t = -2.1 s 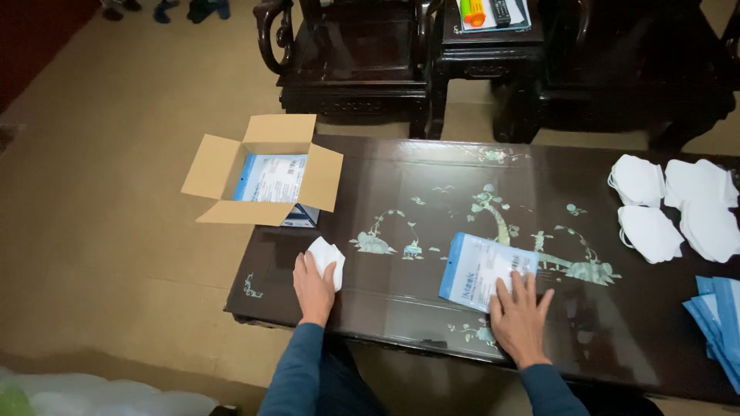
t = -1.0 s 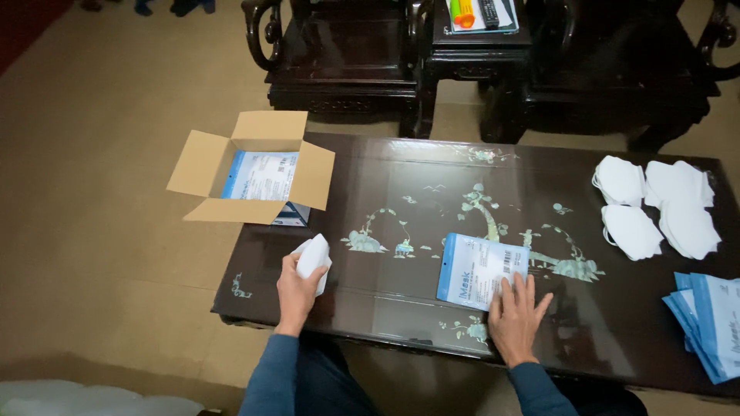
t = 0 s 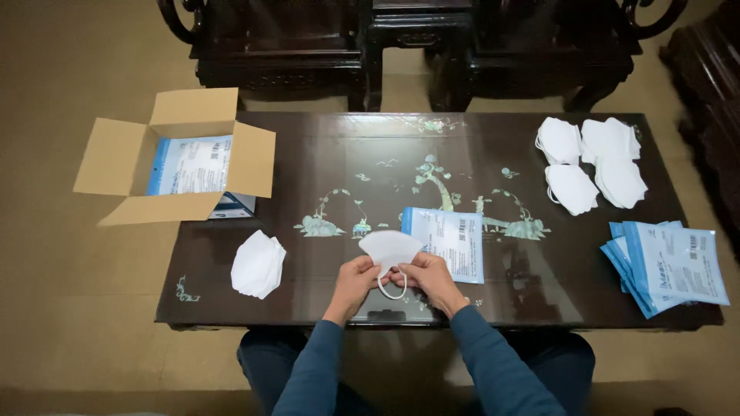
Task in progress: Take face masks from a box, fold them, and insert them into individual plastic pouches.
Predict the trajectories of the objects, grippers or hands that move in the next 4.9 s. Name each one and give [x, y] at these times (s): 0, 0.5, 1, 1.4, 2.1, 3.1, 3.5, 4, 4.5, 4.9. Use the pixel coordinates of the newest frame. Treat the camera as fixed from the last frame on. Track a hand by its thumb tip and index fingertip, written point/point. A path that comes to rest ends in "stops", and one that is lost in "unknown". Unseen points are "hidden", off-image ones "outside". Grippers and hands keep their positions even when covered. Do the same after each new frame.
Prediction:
blue and clear plastic pouch: [443, 244] [443, 244] [443, 244] [442, 242] [443, 237] [411, 256] [401, 258] stops
white face mask: [390, 251] [385, 280] [382, 271] [384, 275] [400, 263] [382, 263] hidden hidden hidden hidden
left hand: [383, 267]/[383, 261] [371, 263]/[376, 257] [387, 264]/[381, 265] [386, 263]/[381, 267] [399, 251]/[397, 252] [398, 257]/[396, 260] [392, 257]/[379, 249] [391, 255]/[388, 256] stops
right hand: [397, 267]/[397, 265] [394, 271]/[397, 265] [395, 263]/[396, 263] [405, 245]/[426, 232] [420, 257]/[426, 259] [422, 260]/[438, 252] [413, 256]/[420, 253] [428, 250]/[428, 254] [429, 248]/[429, 254] [422, 258]/[427, 254]

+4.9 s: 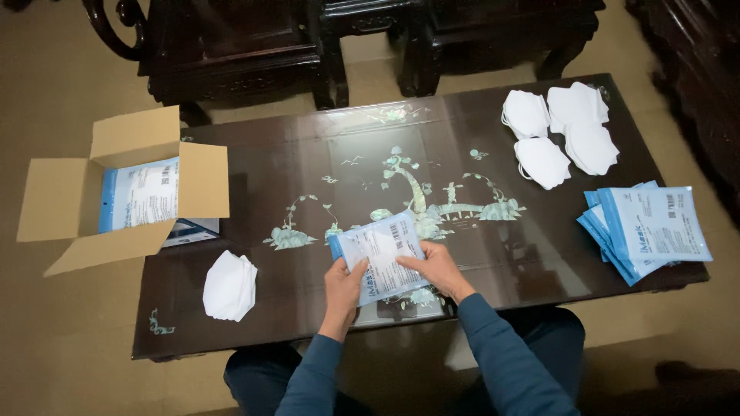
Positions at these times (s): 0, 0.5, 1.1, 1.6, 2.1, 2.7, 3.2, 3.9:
blue and clear plastic pouch: [378, 258] [380, 258] [375, 258] [397, 251] [405, 245] [421, 240] [439, 242] [448, 240]
left hand: [367, 259]/[364, 259] [370, 267]/[352, 257] [368, 270]/[362, 248] [346, 271]/[342, 251] [343, 278]/[338, 256] [341, 275]/[336, 256] [223, 279]/[199, 274] [232, 287]/[198, 281]
right hand: [393, 260]/[399, 254] [388, 260]/[400, 250] [373, 273]/[376, 250] [390, 265]/[390, 243] [407, 261]/[410, 237] [422, 260]/[426, 238] [433, 255]/[440, 242] [442, 255]/[449, 238]

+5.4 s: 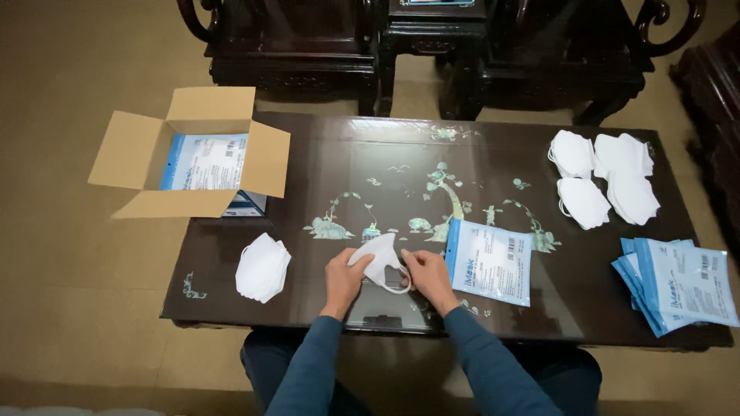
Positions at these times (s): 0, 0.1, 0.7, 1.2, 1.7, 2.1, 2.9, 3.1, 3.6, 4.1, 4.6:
blue and clear plastic pouch: [488, 262] [488, 262] [488, 262] [488, 262] [488, 262] [488, 262] [486, 262] [492, 260] [480, 264] [476, 264] [463, 267]
white face mask: [378, 259] [379, 262] [390, 243] [390, 248] [393, 276] [394, 280] [392, 273] [394, 273] [427, 279] stops
left hand: [373, 259]/[365, 257] [374, 259]/[368, 257] [387, 257]/[383, 255] [385, 261]/[384, 261] [380, 267]/[386, 260] [386, 262]/[382, 254] [399, 267]/[396, 265] [402, 267]/[399, 265] [432, 270]/[427, 269] [436, 277]/[430, 274] [430, 262]/[448, 264]
right hand: [403, 252]/[404, 258] [404, 248]/[412, 243] [399, 253]/[398, 257] [400, 259]/[398, 256] [401, 259]/[402, 254] [400, 263]/[401, 256] [452, 259]/[472, 254] [460, 262]/[468, 265] [455, 282]/[456, 278] [453, 273]/[454, 275] [439, 284]/[442, 282]

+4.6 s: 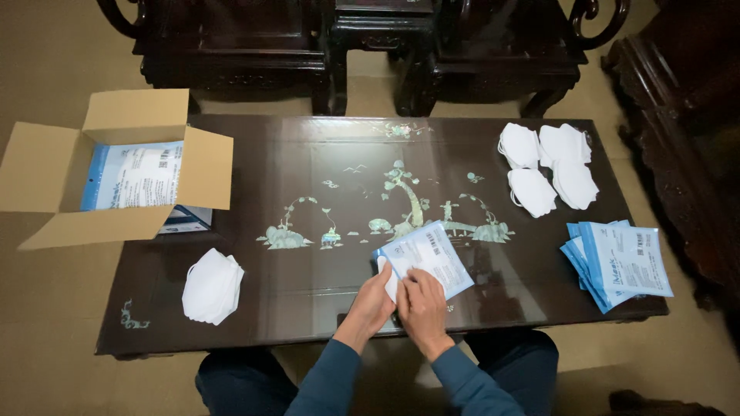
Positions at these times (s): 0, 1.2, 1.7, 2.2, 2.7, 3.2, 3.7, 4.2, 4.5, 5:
blue and clear plastic pouch: [423, 265] [391, 249] [397, 249] [385, 263] [390, 270] [386, 270] [379, 270] [394, 268] [398, 262] [465, 249]
right hand: [402, 283]/[404, 282] [408, 257]/[404, 255] [411, 259]/[404, 252] [406, 269]/[413, 263] [405, 269]/[402, 256] [401, 273]/[403, 260] [383, 278]/[394, 252] [391, 276]/[395, 255] [388, 273]/[392, 247] [457, 258]/[464, 238]

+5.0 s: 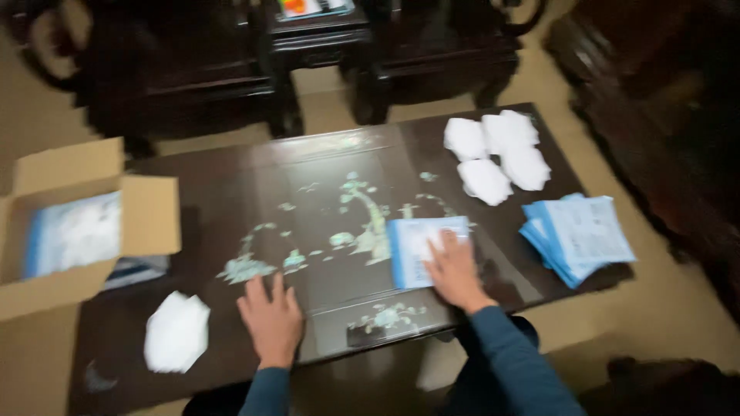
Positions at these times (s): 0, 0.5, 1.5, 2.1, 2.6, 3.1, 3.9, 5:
white face mask: [177, 332] [177, 332] [179, 329] [181, 330] [319, 307] [332, 265] [330, 267] [334, 301]
left hand: [289, 291]/[277, 276] [287, 291]/[275, 277] [172, 326]/[140, 328] [170, 330]/[162, 328] [321, 299]/[310, 290] [329, 279]/[323, 279] [328, 286]/[325, 282] [321, 288]/[316, 280]
right hand: [426, 262]/[429, 241] [368, 280]/[372, 254] [341, 290]/[348, 268] [342, 289]/[346, 267] [334, 290]/[327, 279] [343, 273]/[344, 278] [339, 282]/[340, 282] [339, 286]/[342, 280]

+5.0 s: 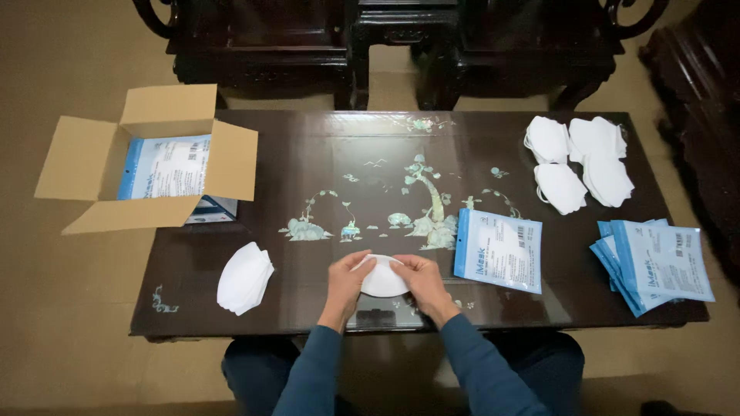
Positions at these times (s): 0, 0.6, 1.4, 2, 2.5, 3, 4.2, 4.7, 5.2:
blue and clear plastic pouch: [498, 250] [498, 250] [466, 252] [440, 257] [426, 262] [400, 266] [399, 272] stops
white face mask: [383, 276] [384, 269] [403, 275] [401, 278] [398, 268] hidden hidden hidden hidden
left hand: [374, 262]/[369, 253] [385, 264]/[380, 265] [403, 268]/[401, 266] [404, 269]/[406, 271] [404, 262]/[414, 264] [392, 267]/[388, 263] [385, 270]/[383, 266] [389, 265]/[363, 248] [373, 270]/[365, 276]
right hand: [389, 263]/[392, 259] [414, 258]/[423, 253] [440, 264]/[443, 263] [416, 273]/[420, 276] [399, 286]/[402, 286] [423, 255]/[425, 246] [413, 268]/[419, 259] [414, 267]/[421, 256] [389, 286]/[391, 264]

